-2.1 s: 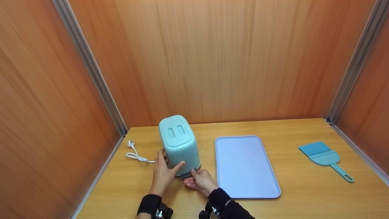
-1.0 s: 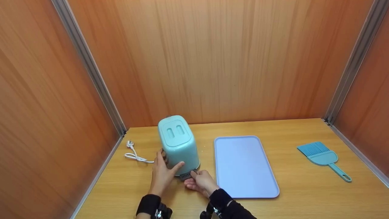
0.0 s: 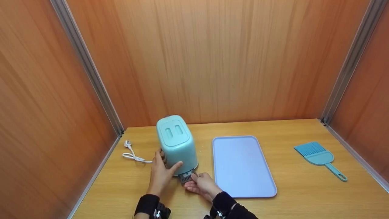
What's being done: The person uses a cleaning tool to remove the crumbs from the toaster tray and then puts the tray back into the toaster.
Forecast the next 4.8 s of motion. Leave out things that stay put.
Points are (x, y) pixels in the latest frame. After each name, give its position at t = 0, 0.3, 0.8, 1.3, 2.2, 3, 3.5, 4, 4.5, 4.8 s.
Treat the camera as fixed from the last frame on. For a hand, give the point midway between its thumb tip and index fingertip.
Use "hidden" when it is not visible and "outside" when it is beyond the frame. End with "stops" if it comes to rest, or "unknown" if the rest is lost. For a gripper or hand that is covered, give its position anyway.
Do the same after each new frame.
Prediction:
metal toaster crumb tray: (187, 177) (187, 178) (188, 178) (189, 180) (190, 182) (191, 184) (192, 186) (193, 188) stops
right hand: (187, 177) (187, 179) (188, 182) (190, 184) (192, 190) (195, 194) (197, 197) (201, 200) (202, 203) (204, 204)

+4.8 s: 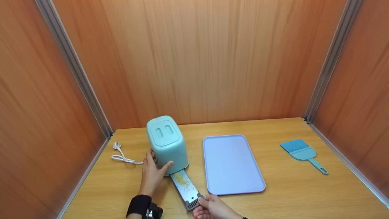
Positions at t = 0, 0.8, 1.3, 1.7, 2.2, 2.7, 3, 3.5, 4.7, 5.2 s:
metal toaster crumb tray: (186, 189) (188, 191) (190, 190) (195, 185) (202, 179) (215, 161) (222, 157) (227, 152) (228, 150) (224, 152)
right hand: (195, 202) (198, 206) (200, 207) (205, 203) (210, 195) (222, 178) (228, 173) (231, 168) (227, 167) (222, 169)

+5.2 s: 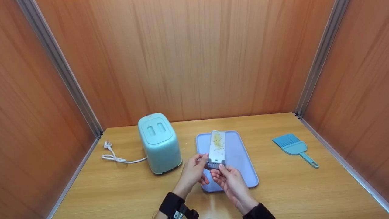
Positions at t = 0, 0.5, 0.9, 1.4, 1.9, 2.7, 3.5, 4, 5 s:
metal toaster crumb tray: (217, 149) (215, 149) (214, 150) (213, 151) (214, 151) (209, 152) (208, 153) (207, 154) (206, 156)
left hand: (206, 156) (210, 158) (209, 158) (209, 159) (206, 158) (199, 155) (198, 157) (195, 156) (194, 157)
right hand: (215, 165) (211, 169) (209, 170) (209, 170) (205, 172) (223, 174) (269, 158) (295, 154) (305, 163)

